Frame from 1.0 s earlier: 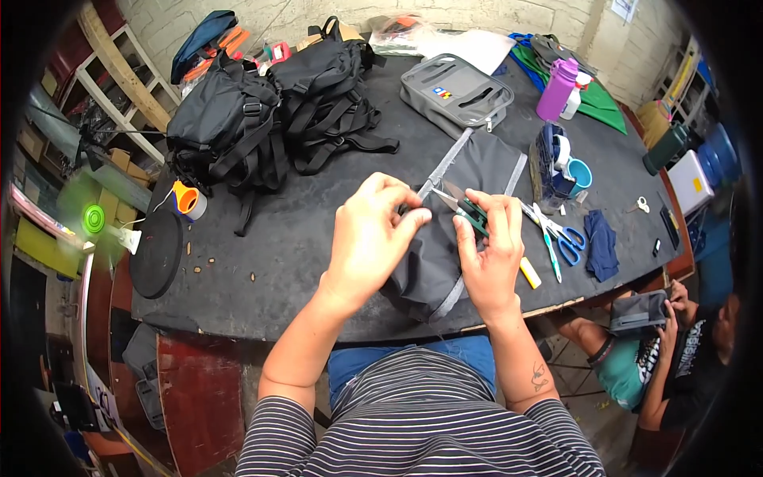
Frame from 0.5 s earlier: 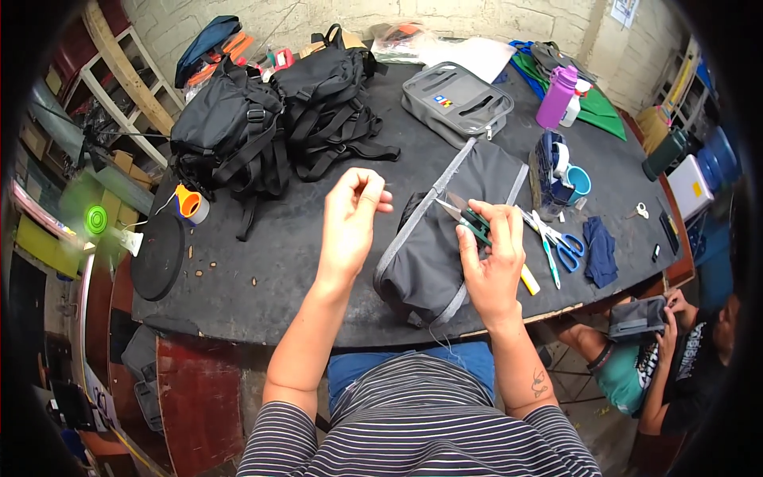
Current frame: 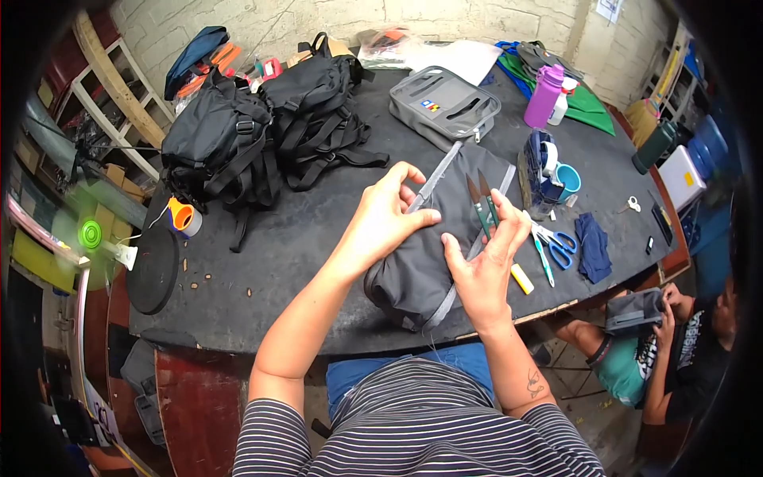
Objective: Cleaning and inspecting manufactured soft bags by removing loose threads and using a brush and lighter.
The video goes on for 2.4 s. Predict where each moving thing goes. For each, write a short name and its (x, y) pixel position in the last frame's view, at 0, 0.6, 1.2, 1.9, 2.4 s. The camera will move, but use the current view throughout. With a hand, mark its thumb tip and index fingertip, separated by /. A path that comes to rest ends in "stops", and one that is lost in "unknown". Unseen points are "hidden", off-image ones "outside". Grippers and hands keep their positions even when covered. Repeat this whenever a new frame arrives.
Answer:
green-handled thread snips: (484, 204) (481, 217) (464, 208) (458, 193) (452, 203)
left hand: (432, 214)/(419, 186) (427, 218)/(420, 206) (400, 178)/(409, 180) (419, 179)/(413, 186) (410, 172)/(408, 190)
right hand: (454, 239)/(500, 191) (444, 259)/(496, 201) (460, 220)/(472, 201) (456, 200)/(466, 183) (455, 212)/(461, 202)

